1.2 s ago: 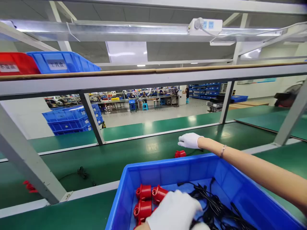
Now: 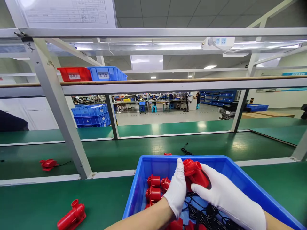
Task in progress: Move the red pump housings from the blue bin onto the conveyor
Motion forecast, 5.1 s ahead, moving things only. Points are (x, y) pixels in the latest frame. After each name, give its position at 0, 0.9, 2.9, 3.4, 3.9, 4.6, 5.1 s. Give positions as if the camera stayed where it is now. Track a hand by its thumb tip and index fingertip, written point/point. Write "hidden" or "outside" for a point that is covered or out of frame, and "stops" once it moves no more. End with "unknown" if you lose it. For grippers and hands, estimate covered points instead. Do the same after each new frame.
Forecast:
red pump housing with black cord: (194, 174) (197, 177) (216, 129) (137, 154) stops
red pump housing with black cord: hidden hidden hidden hidden outside (199, 181) (186, 165)
left hand: (180, 159)/(193, 164) (185, 159)/(200, 169) (186, 163)/(195, 176) (179, 153)/(188, 162) (177, 154)/(186, 162) (187, 161)/(191, 167) unknown
right hand: (194, 184)/(189, 169) (204, 188)/(194, 164) (217, 134)/(221, 134) (208, 140)/(212, 141) outside (199, 165)/(202, 170) (196, 168)/(192, 163)

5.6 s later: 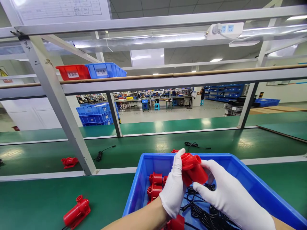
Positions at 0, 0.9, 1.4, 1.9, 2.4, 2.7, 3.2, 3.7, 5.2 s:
red pump housing with black cord: (193, 169) (196, 178) (200, 183) (192, 182) (226, 147) (296, 89) (226, 125) (216, 148) (216, 148)
right hand: (196, 181)/(195, 164) (216, 186)/(203, 175) (213, 181)/(204, 169) (209, 187)/(196, 174) (225, 153)/(226, 153) (290, 96)/(300, 101) (227, 128)/(228, 125) (219, 144)/(220, 141) (207, 165)/(206, 165)

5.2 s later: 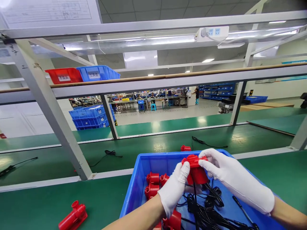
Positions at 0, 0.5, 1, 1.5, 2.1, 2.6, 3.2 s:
red pump housing with black cord: (195, 169) (189, 169) (191, 171) (191, 173) (190, 178) (193, 170) (270, 122)
left hand: (187, 160)/(195, 162) (174, 155)/(194, 162) unknown
right hand: (199, 161)/(199, 161) (188, 183)/(187, 167) (194, 180)/(189, 166) (205, 182)/(192, 159) (202, 175)/(195, 157) (202, 177)/(193, 161) (261, 126)/(246, 127)

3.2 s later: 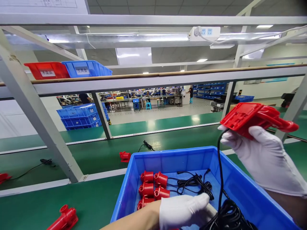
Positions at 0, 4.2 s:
red pump housing with black cord: (254, 119) (162, 148)
right hand: (246, 124)/(234, 124) (181, 166)/(182, 184)

